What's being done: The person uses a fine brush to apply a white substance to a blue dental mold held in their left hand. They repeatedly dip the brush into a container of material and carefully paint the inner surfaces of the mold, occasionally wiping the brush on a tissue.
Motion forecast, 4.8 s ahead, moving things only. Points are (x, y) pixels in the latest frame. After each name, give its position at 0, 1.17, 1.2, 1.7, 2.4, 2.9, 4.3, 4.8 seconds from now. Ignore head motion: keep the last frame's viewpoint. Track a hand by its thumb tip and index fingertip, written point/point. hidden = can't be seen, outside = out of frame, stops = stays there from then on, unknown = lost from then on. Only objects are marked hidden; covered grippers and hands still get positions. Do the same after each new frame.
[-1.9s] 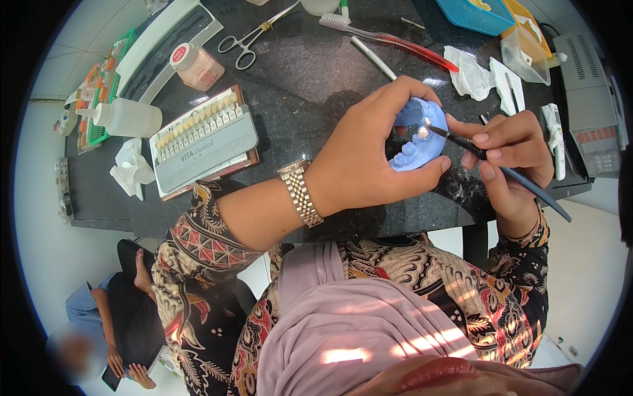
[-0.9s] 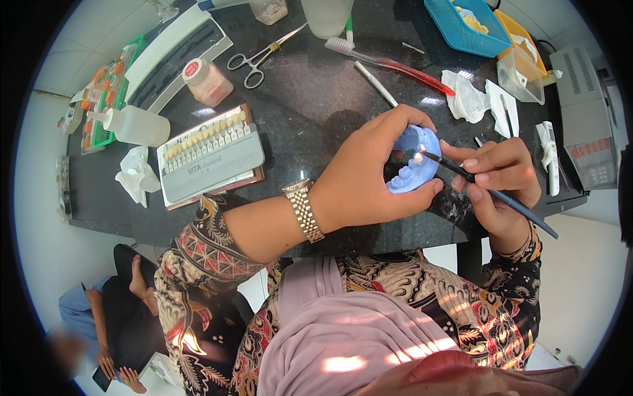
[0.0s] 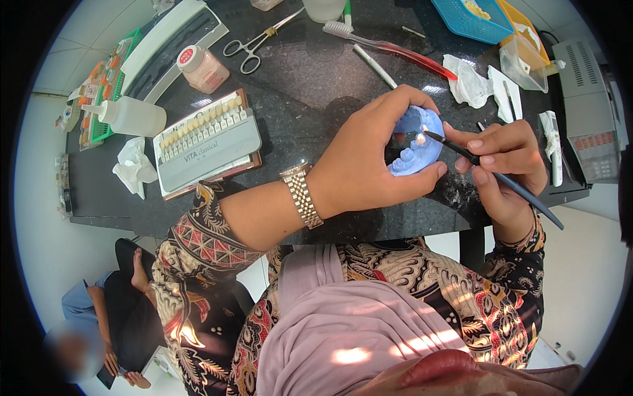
black fine-tipped brush: (496, 173) (499, 175) (499, 175) (500, 172) (503, 162) (500, 161) (493, 170) (503, 148)
right hand: (475, 165)/(487, 162) (479, 166)/(491, 163) (478, 166)/(490, 163) (477, 165)/(490, 161) (480, 157)/(490, 151) (472, 155)/(482, 147) (466, 160)/(478, 155) (487, 145)/(493, 136)

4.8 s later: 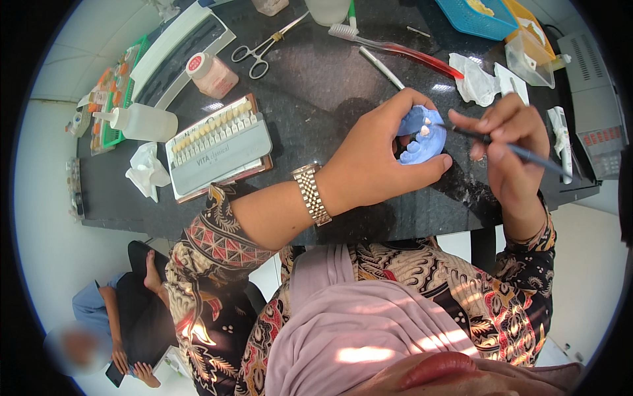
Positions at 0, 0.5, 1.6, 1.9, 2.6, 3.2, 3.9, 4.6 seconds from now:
blue dental mold: (425, 137) (404, 109) (442, 134) (442, 135) (427, 139) stops
black fine-tipped brush: (508, 147) (525, 61) outside outside (512, 52) (499, 58) (497, 55) (530, 140)
left hand: (440, 167)/(431, 116) (437, 136)/(414, 99) (457, 177)/(439, 122) (459, 177)/(441, 124) (440, 173)/(427, 125) (444, 179)/(433, 127) (439, 178)/(436, 128) (447, 175)/(432, 123)
right hand: (493, 143)/(498, 134) (537, 70)/(518, 51) outside outside (516, 51)/(515, 47) (501, 57)/(502, 50) (502, 52)/(503, 50) (539, 138)/(542, 134)

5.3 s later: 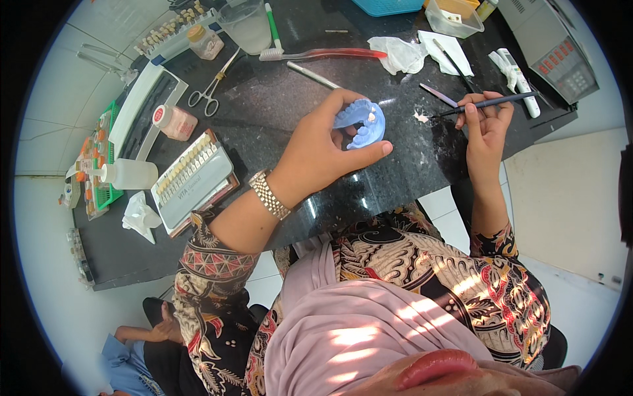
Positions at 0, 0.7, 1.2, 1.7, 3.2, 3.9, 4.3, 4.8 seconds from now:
black fine-tipped brush: (484, 104) (479, 103) (477, 101) (422, 25) (438, 107) (442, 115) stops
right hand: (469, 105)/(484, 93) (466, 105)/(479, 93) (469, 100)/(479, 91) (430, 24)/(431, 17) (418, 112)/(427, 100) (420, 118)/(430, 107) stops

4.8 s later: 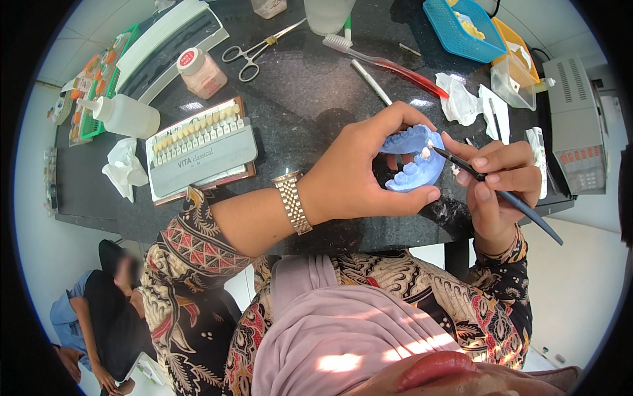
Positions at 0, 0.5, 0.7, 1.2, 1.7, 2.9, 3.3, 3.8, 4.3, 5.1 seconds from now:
black fine-tipped brush: (498, 190) (498, 192) (497, 190) (496, 190) (493, 195) (493, 205) (492, 206) (499, 207) (500, 206) (503, 204)
left hand: (430, 200)/(427, 137) (431, 199)/(426, 136) (430, 199)/(425, 135) (430, 200)/(426, 134) (430, 200)/(425, 135) (423, 206)/(436, 137) (434, 207)/(431, 143) (428, 205)/(437, 128) stops
right hand: (477, 179)/(493, 179) (476, 181)/(492, 180) (475, 179)/(492, 178) (473, 179)/(491, 180) (471, 183)/(487, 183) (468, 191)/(486, 190) (470, 193)/(486, 195) (479, 200)/(498, 197) (481, 194)/(500, 197) (484, 192)/(502, 195)

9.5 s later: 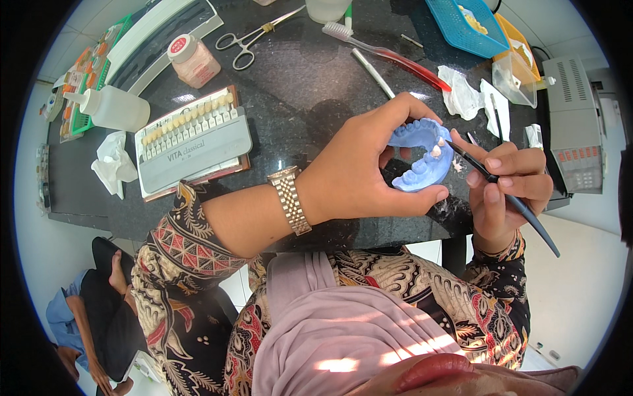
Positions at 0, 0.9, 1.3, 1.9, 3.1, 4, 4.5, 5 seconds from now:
black fine-tipped brush: (505, 193) (494, 198) (487, 197) (489, 196) (491, 198) (492, 198) stops
right hand: (487, 183)/(504, 182) (472, 185)/(492, 188) (467, 182)/(484, 187) (471, 184)/(490, 187) (474, 186)/(492, 188) (474, 189)/(492, 190) (473, 194)/(490, 197) (478, 195)/(496, 196)

